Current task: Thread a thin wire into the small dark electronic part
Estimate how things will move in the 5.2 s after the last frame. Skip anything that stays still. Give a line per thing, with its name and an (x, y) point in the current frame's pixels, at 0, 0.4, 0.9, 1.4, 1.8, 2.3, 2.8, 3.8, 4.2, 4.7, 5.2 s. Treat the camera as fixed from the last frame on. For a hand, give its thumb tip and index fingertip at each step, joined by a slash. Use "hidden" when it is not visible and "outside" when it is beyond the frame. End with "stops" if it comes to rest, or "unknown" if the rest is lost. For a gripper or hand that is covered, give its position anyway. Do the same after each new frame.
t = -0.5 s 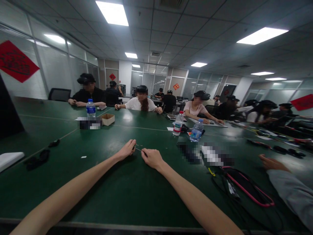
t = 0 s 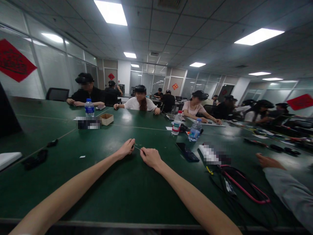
thin metal wire tool with black handle: (141, 150) (148, 145) (140, 151) (140, 151) (140, 150) (140, 150) (141, 149) (144, 147) (143, 148) stops
left hand: (135, 139)/(135, 144) (133, 138)/(133, 143) (133, 138)/(134, 143) (133, 138)/(134, 144) (134, 139)/(134, 144) (135, 138)/(134, 144) (135, 138)/(135, 144) (132, 137)/(132, 143) (132, 137)/(135, 141) (134, 138)/(137, 140) (135, 141)/(135, 138)
right hand: (141, 151)/(142, 152) (148, 146)/(149, 147) (139, 152)/(140, 153) (140, 152)/(140, 153) (140, 151)/(141, 152) (140, 150)/(142, 152) (141, 150)/(143, 152) stops

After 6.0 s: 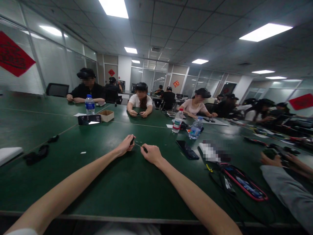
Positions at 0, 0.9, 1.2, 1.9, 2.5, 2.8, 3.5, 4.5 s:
thin metal wire tool with black handle: (142, 147) (142, 148) (147, 141) (141, 148) stops
left hand: (133, 135)/(135, 138) (135, 136)/(135, 140) (138, 139)/(138, 142) (136, 136)/(137, 140) stops
right hand: (141, 148)/(142, 148) (141, 148)/(143, 150) (147, 142)/(148, 145) (141, 149)/(143, 150) stops

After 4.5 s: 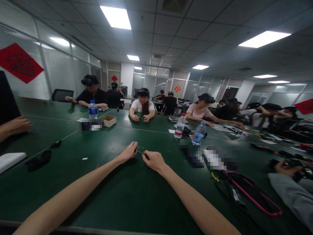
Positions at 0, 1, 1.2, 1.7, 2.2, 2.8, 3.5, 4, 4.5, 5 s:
thin metal wire tool with black handle: (144, 154) (144, 152) (149, 146) (144, 153) (144, 153) (144, 152) (146, 152) (145, 153) (145, 153) (149, 147)
left hand: (137, 141)/(138, 147) (138, 141)/(138, 147) (141, 145)/(138, 150) (137, 141)/(137, 148) (137, 141)/(137, 148) (138, 142)/(138, 148) (138, 141)/(138, 148) (138, 141)/(139, 148) (139, 142)/(139, 149) (142, 146)/(141, 152)
right hand: (143, 155)/(145, 154) (143, 154)/(145, 155) (149, 149)/(150, 151) (144, 154)/(145, 155) (144, 155)/(145, 156) (144, 153)/(145, 155) (145, 153)/(146, 155) (145, 154)/(146, 155) (145, 154)/(147, 155) (149, 148)/(150, 151)

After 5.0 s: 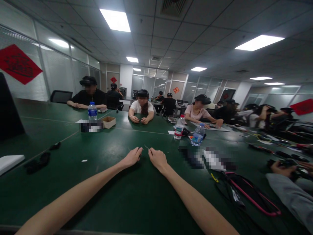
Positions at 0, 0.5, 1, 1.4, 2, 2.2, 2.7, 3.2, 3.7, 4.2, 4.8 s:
small dark electronic part: (140, 155) (137, 149) (138, 147) (137, 148) (139, 149) (140, 151) (139, 150) (138, 148) (135, 149) stops
thin metal wire tool with black handle: (149, 149) (148, 152) (148, 153) (147, 153) (147, 154) (147, 154) (147, 153) (146, 154) (144, 156) stops
left hand: (142, 149)/(141, 155) (137, 143)/(140, 147) (139, 148)/(141, 146) (138, 149)/(140, 147) (137, 145)/(142, 147) (138, 145)/(143, 150) (137, 147)/(142, 149) (138, 147)/(139, 148) (136, 149)/(139, 145) (137, 145)/(140, 146) (138, 145)/(140, 146)
right hand: (149, 151)/(150, 154) (148, 152)/(149, 155) (147, 153)/(148, 155) (146, 154)/(148, 155) (147, 154)/(148, 156) (146, 154)/(148, 156) (147, 154)/(147, 155) (146, 154)/(146, 156) (144, 157)/(146, 159) stops

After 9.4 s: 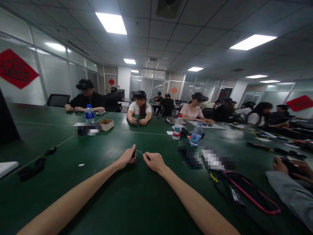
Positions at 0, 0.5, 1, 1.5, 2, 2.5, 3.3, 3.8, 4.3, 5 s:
small dark electronic part: (134, 153) (135, 155) (134, 153) (134, 152) (134, 151) (132, 151) (137, 149) (138, 149) (139, 151) (135, 152)
left hand: (135, 145)/(135, 155) (137, 146)/(137, 156) (136, 145)/(135, 154) (136, 144)/(135, 153) (136, 144)/(135, 153) (134, 144)/(134, 153) (134, 144)/(139, 147) (137, 147)/(139, 147) (139, 152)/(140, 148) (136, 146)/(134, 149)

